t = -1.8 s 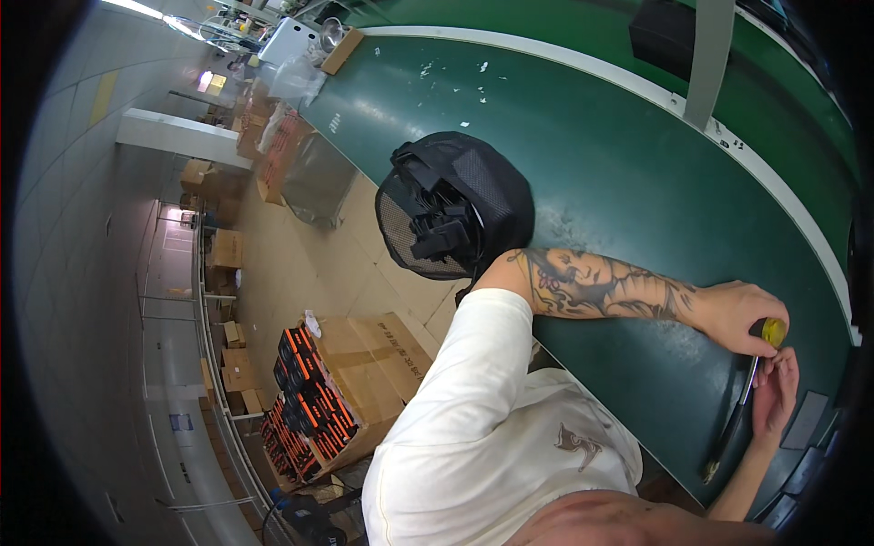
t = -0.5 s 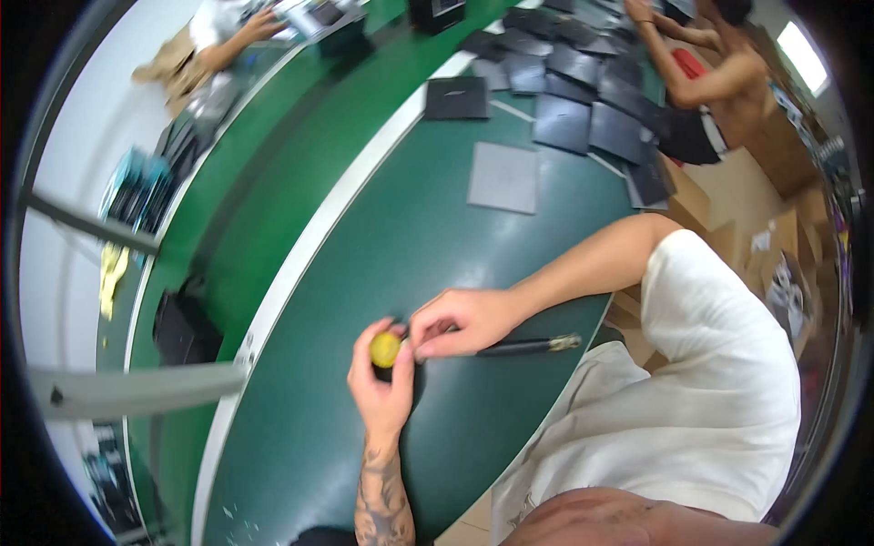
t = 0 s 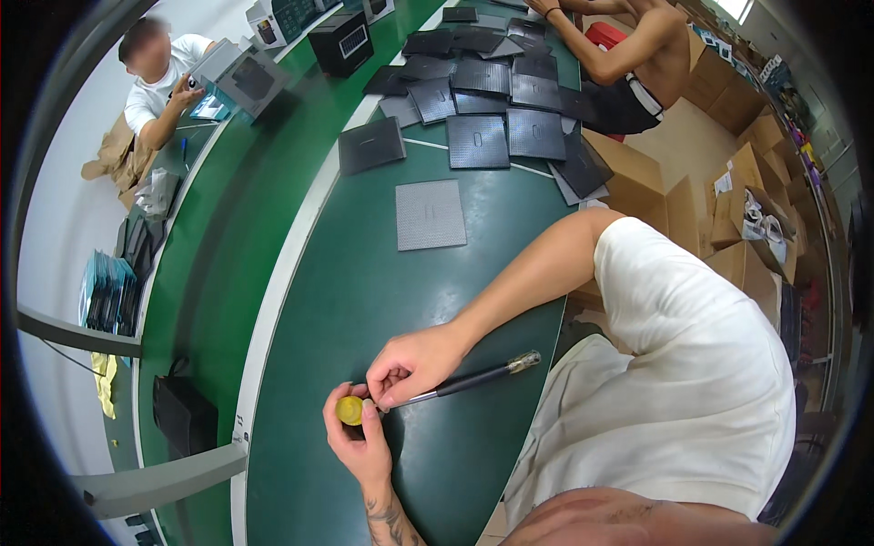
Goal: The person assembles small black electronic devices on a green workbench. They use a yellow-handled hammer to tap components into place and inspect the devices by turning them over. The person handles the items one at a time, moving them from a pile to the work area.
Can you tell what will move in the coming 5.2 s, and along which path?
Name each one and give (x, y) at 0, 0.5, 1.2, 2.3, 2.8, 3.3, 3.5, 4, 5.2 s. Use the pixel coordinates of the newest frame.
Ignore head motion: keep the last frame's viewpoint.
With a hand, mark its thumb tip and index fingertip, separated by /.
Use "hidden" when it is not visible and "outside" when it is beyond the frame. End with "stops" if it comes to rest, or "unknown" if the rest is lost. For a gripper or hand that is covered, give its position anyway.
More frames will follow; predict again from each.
black box speaker with strap: (184, 415) (184, 415) (184, 415) (184, 415) (184, 415) (184, 415) (184, 415) (184, 415) (213, 255)
left hand: (366, 402)/(346, 384) (366, 402)/(347, 384) (369, 401)/(347, 383) (366, 402)/(346, 384) (377, 398)/(354, 379) (386, 391)/(358, 372) (385, 391)/(356, 372) (383, 378)/(357, 364) (380, 375)/(354, 360)
right hand: (387, 407)/(392, 406) (388, 407)/(393, 406) (391, 406)/(393, 408) (387, 407)/(394, 407) (397, 403)/(395, 402) (405, 388)/(406, 391) (403, 388)/(404, 391) (362, 336)/(350, 331) (180, 285)/(164, 221)

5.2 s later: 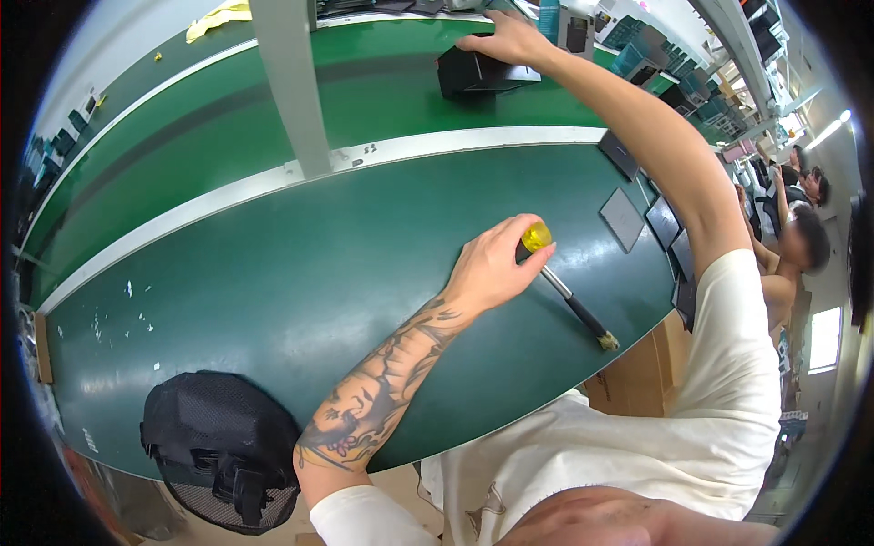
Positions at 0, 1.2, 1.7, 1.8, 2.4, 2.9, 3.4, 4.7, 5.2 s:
mallet with yellow tip and black grip: (565, 292) (558, 295) (540, 300) (535, 301) (537, 300) (542, 301) (545, 300) (539, 302) (530, 301)
black box speaker with strap: (486, 68) (521, 59) stops
left hand: (550, 250)/(537, 225) (531, 255)/(526, 229) (511, 257)/(502, 234) (505, 257)/(499, 235) (507, 258)/(501, 235) (509, 260)/(504, 236) (511, 262)/(510, 235) (506, 263)/(503, 237) (504, 253)/(496, 233)
right hand: (457, 45)/(486, 13) (531, 250)/(511, 217) (523, 253)/(500, 229) (524, 250)/(499, 230) (518, 251)/(499, 230) (526, 252)/(504, 236) (527, 256)/(506, 232) (524, 230)/(512, 233) (512, 230)/(501, 233)

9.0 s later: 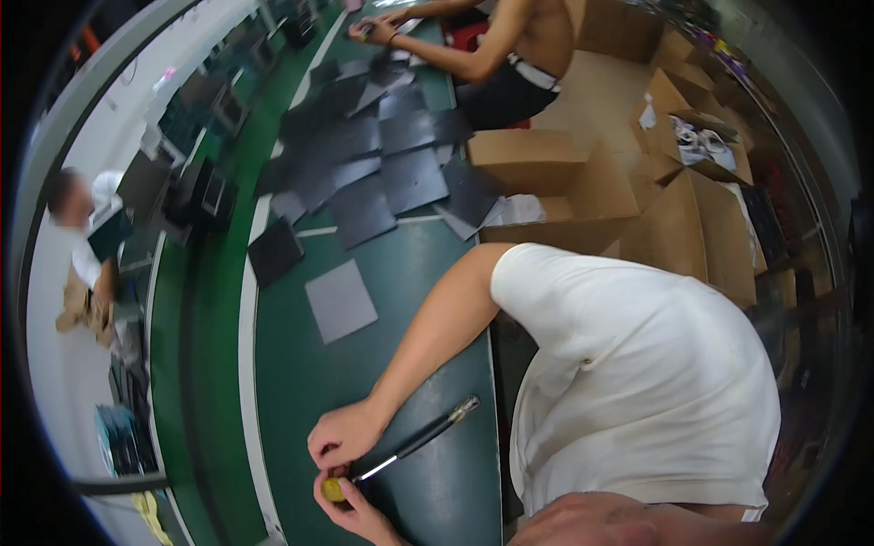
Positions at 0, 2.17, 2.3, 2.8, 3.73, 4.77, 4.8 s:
left hand: (340, 478)/(324, 468) (364, 467)/(339, 460) (364, 464)/(338, 457) (361, 456)/(332, 452) stops
right hand: (326, 466)/(332, 466) (339, 455)/(345, 456) (338, 451)/(345, 453) (337, 427)/(341, 430) (332, 412)/(339, 416) (332, 399)/(339, 403) (332, 398)/(338, 402)

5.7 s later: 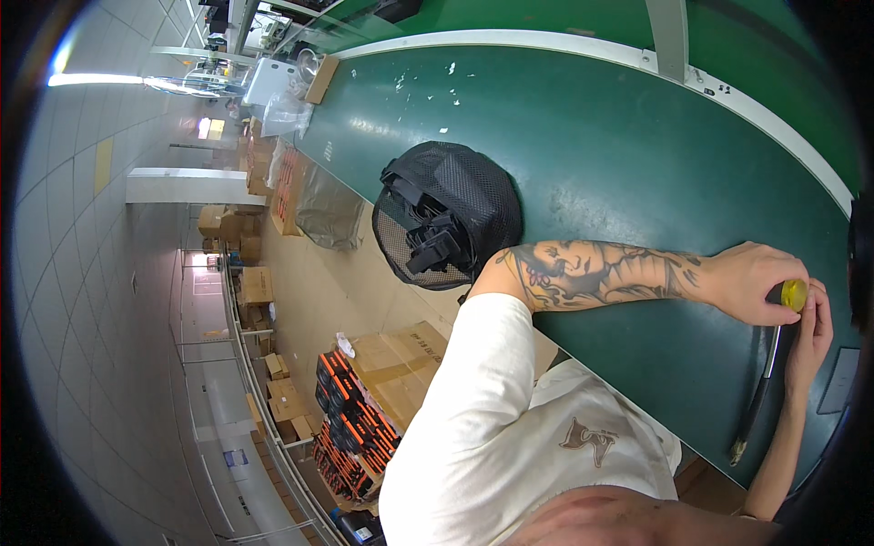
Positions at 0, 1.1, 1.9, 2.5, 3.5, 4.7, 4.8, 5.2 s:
left hand: (784, 325)/(795, 292) (786, 326)/(796, 291) (785, 330)/(798, 297) (767, 308)/(788, 283) (765, 304)/(785, 278) (764, 304)/(779, 280) (765, 305)/(780, 283) (780, 334)/(786, 307)

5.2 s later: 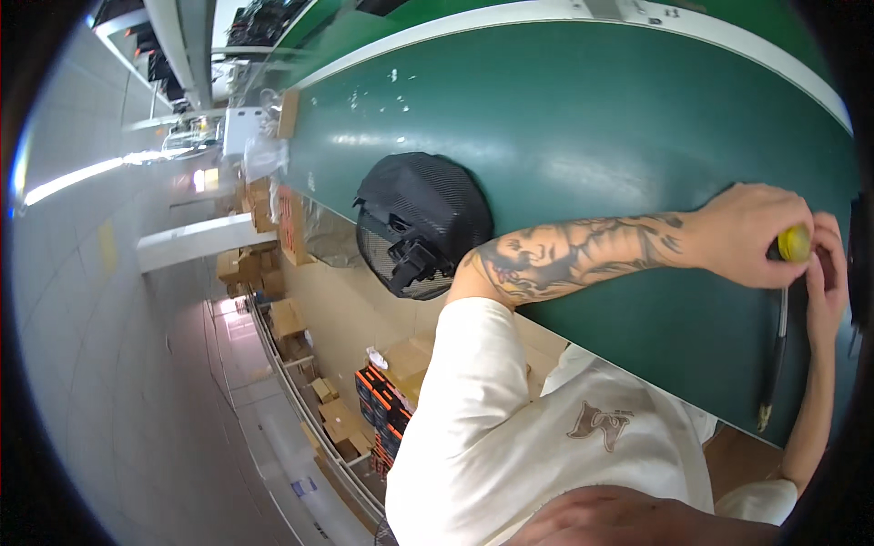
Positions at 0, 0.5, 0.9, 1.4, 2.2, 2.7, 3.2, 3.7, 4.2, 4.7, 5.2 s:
mallet with yellow tip and black grip: (782, 330) (784, 318) (784, 319) (783, 319) (787, 315) (796, 247) (811, 248) (834, 359) stops
square metal mesh grille: hidden hidden hidden hidden hidden hidden hidden hidden hidden (810, 266) (794, 257)
left hand: (794, 269)/(795, 237) (791, 259)/(794, 225) (792, 260)/(795, 226) (791, 261)/(796, 227) (790, 257)/(798, 222) (771, 171)/(770, 129) (764, 214)/(796, 201) (770, 207)/(785, 206) (774, 208)/(788, 212) (794, 239)/(809, 229) (779, 241)/(793, 229)
right hand: (809, 255)/(808, 233) (811, 248)/(806, 224) (811, 246)/(804, 224) (810, 245)/(803, 224) (806, 244)/(800, 225) (772, 249)/(775, 201) (797, 227)/(802, 167) (823, 348)/(840, 317) unknown

